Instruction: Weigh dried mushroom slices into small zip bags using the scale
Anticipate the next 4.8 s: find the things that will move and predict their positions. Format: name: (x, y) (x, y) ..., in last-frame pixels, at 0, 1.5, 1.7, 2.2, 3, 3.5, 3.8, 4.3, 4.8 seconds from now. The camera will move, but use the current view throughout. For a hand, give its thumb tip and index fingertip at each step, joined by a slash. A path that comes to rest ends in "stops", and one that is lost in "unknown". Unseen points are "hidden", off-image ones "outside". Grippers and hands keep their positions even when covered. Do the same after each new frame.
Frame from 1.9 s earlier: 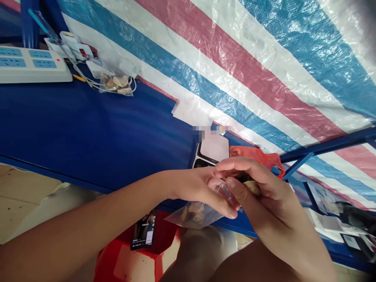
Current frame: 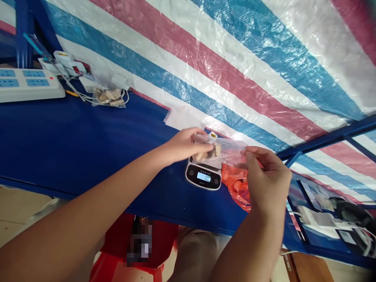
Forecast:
dark mushroom slice: hidden hidden (252, 175) (240, 165) (221, 157) stops
left hand: (215, 148)/(207, 138) (189, 126)/(184, 133) (189, 126)/(184, 132) (189, 126)/(184, 133) (189, 126)/(185, 132) (188, 121)/(173, 127) (188, 124)/(175, 126) (186, 123)/(179, 126) (185, 123)/(182, 121)
right hand: (245, 152)/(244, 151) (254, 175)/(251, 172) (252, 174)/(251, 165) (241, 163)/(240, 160) (233, 153)/(237, 153) (265, 158)/(276, 173) (255, 155)/(263, 169) (237, 154)/(236, 156) (226, 157)/(227, 154)

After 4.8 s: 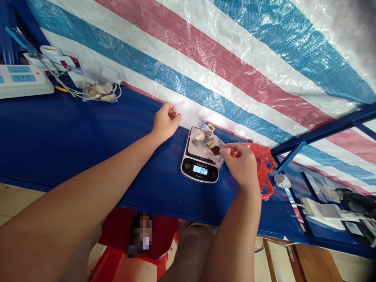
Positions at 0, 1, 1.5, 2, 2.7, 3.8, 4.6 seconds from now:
dark mushroom slice: (216, 150) (227, 145) (231, 159) hidden hidden hidden hidden
left hand: (178, 116)/(175, 114) (177, 117)/(175, 115) (191, 124)/(190, 125) (190, 124)/(191, 126) (176, 114)/(179, 115) (184, 110)/(172, 116) (182, 120)/(170, 123)
right hand: (222, 149)/(223, 147) (231, 147)/(231, 147) (235, 160)/(236, 163) (234, 157)/(232, 156) (255, 151)/(263, 159) (255, 143)/(259, 160) (229, 142)/(234, 141)

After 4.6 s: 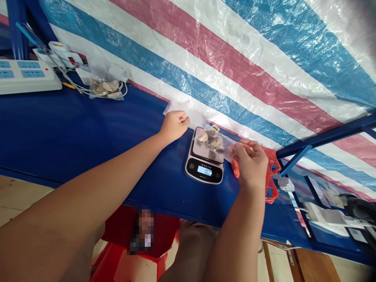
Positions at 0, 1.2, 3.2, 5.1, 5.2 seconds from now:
clear zip bag of mushroom slices: (215, 143) (119, 86) stops
left hand: (187, 119)/(176, 122) (187, 120)/(177, 123) (183, 112)/(183, 111) (150, 120)/(148, 123) (154, 122)/(151, 126)
right hand: (235, 143)/(240, 143) (251, 151)/(251, 155) unknown

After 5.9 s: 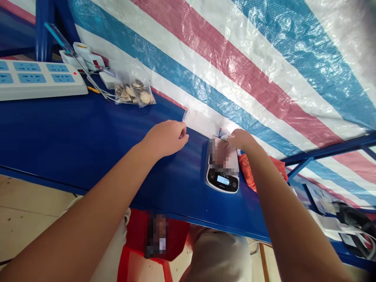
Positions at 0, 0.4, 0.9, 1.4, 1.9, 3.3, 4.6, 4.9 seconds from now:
clear zip bag: (227, 136) (248, 133) (262, 161) (266, 182) (264, 190) (285, 222) (309, 260) (291, 221)
left hand: (187, 136)/(182, 139) (201, 137)/(198, 135) (241, 163)/(234, 160) (251, 186)/(249, 179) (251, 184)/(250, 175) (245, 211)/(272, 180) (290, 255)/(297, 197) (279, 221)/(284, 196)
right hand: (228, 140)/(230, 140) (252, 133)/(250, 128) (257, 163)/(261, 164) (247, 171)/(246, 179) (253, 176)/(245, 176) (269, 198)/(262, 192) (266, 206)/(260, 213) (307, 210)/(290, 195)

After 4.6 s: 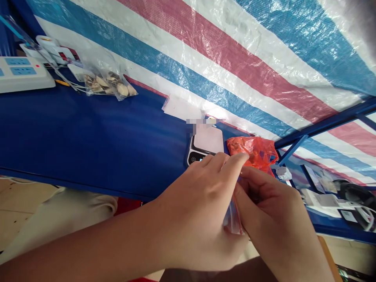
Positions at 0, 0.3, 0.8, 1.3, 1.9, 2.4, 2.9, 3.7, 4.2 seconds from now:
clear zip bag: (233, 215) (221, 178) (212, 177) (208, 176) (214, 187) (209, 178) (188, 204) (194, 203) (193, 196)
left hand: (246, 223)/(257, 163) (237, 190)/(246, 164) (228, 148)/(203, 152) (235, 154)/(206, 158) (233, 207)/(239, 154) (219, 192)/(227, 161) (226, 203)/(228, 174) (229, 181)/(227, 175) (222, 169)/(221, 168)
right hand: (225, 177)/(222, 185) (261, 172)/(249, 162) (206, 191)/(226, 144) (210, 186)/(223, 141) (214, 189)/(210, 194) (203, 197)/(197, 186) (221, 188)/(210, 197) (308, 168)/(288, 168) (264, 154)/(269, 154)

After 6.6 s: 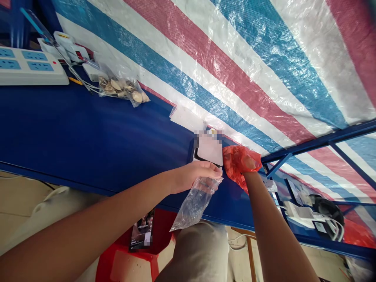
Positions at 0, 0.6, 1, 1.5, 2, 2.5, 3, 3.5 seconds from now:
clear zip bag: (196, 201) (195, 201) (195, 201) (198, 204) (223, 184) (220, 181) stops
handful of dried mushroom slices: hidden hidden hidden (271, 191) (274, 163) (238, 167) (250, 172) (229, 167)
left hand: (225, 178)/(220, 177) (227, 177)/(220, 177) (227, 177)/(220, 176) (230, 182)/(224, 176) (233, 192)/(233, 178) (228, 185)/(228, 175) stops

